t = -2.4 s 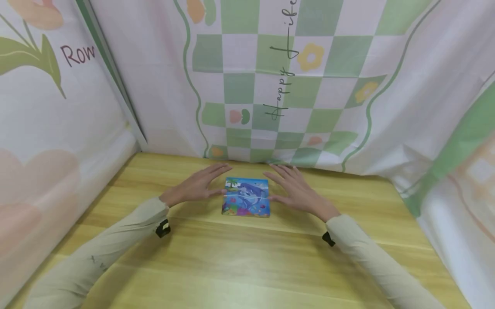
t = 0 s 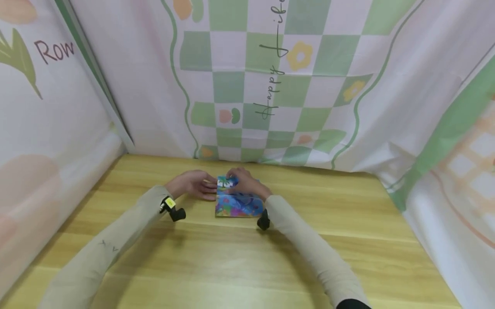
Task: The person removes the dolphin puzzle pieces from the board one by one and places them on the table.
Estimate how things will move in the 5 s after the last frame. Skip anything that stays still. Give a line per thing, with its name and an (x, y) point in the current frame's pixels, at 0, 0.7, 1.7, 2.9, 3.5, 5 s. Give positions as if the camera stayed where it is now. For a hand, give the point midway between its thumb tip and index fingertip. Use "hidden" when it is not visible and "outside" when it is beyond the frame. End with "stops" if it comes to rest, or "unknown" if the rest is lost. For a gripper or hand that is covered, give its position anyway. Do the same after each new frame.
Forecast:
green and white corner puzzle piece: (224, 182) (224, 181) (224, 180) (248, 177) (261, 179) (272, 185)
right hand: (236, 185) (235, 184) (236, 178) (260, 174) (274, 176) (285, 184)

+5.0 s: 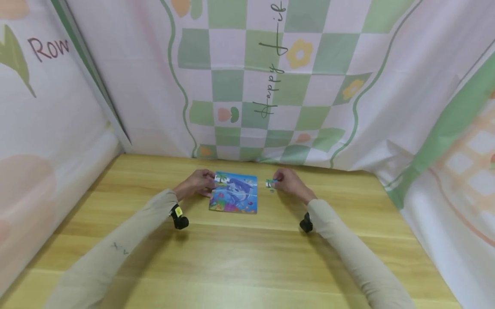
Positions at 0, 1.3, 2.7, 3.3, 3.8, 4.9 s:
blue edge puzzle piece with dark dolphin patch: (236, 179) (233, 178) (235, 179) (236, 178) (236, 178) (250, 176)
right hand: (284, 183) (242, 182) (244, 180) (246, 179) (248, 178) (265, 174)

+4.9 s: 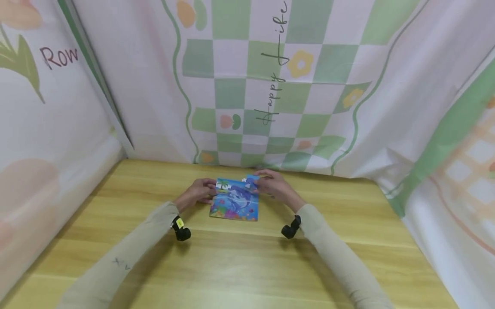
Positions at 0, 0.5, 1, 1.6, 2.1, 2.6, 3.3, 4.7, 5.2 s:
blue edge puzzle piece with dark dolphin patch: (251, 181) (269, 184) (283, 187) (291, 191) (288, 192) (288, 191) (288, 191) hidden (292, 192)
right hand: (266, 180) (283, 182) (297, 185) (304, 189) (302, 190) (301, 189) (302, 188) (284, 184) (263, 188)

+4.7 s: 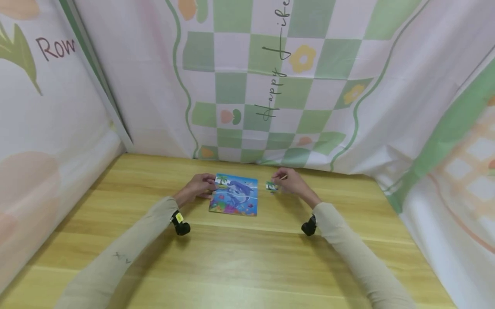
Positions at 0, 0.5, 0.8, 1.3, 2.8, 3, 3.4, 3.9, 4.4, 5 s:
light blue corner puzzle piece: (251, 184) (251, 184) (251, 184) (250, 183) (250, 182) (250, 182) (251, 181) (254, 180) (264, 180) (294, 182)
right hand: (284, 180) (262, 184) (257, 186) (257, 188) (260, 179) (261, 181) (261, 181) (266, 178) (278, 176) (306, 176)

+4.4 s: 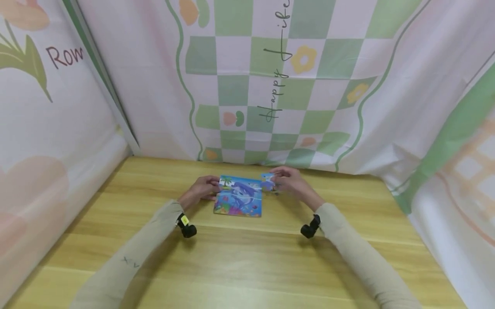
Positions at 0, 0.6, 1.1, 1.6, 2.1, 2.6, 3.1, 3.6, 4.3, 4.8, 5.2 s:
light blue corner puzzle piece: (268, 181) (297, 182) (313, 190) stops
right hand: (282, 177) (310, 177) (327, 185) (326, 188) (325, 189) (326, 187) (325, 183) (315, 181) (290, 182) (261, 182) (242, 187)

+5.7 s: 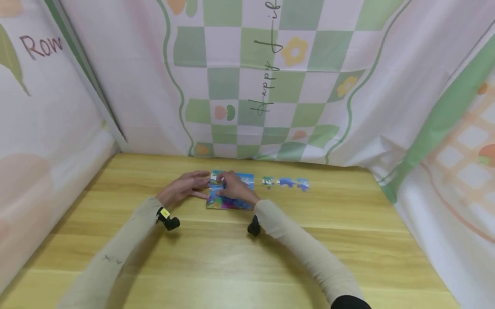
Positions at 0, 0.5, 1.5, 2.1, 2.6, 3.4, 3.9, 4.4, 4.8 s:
blue side-edge puzzle piece: (216, 189) (218, 187) (219, 183) (219, 185) (223, 182) (239, 186) (256, 190) (268, 195) (269, 196)
right hand: (226, 188) (227, 188) (232, 184) (231, 185) (237, 179) (252, 182) (270, 186) (283, 192) (285, 194)

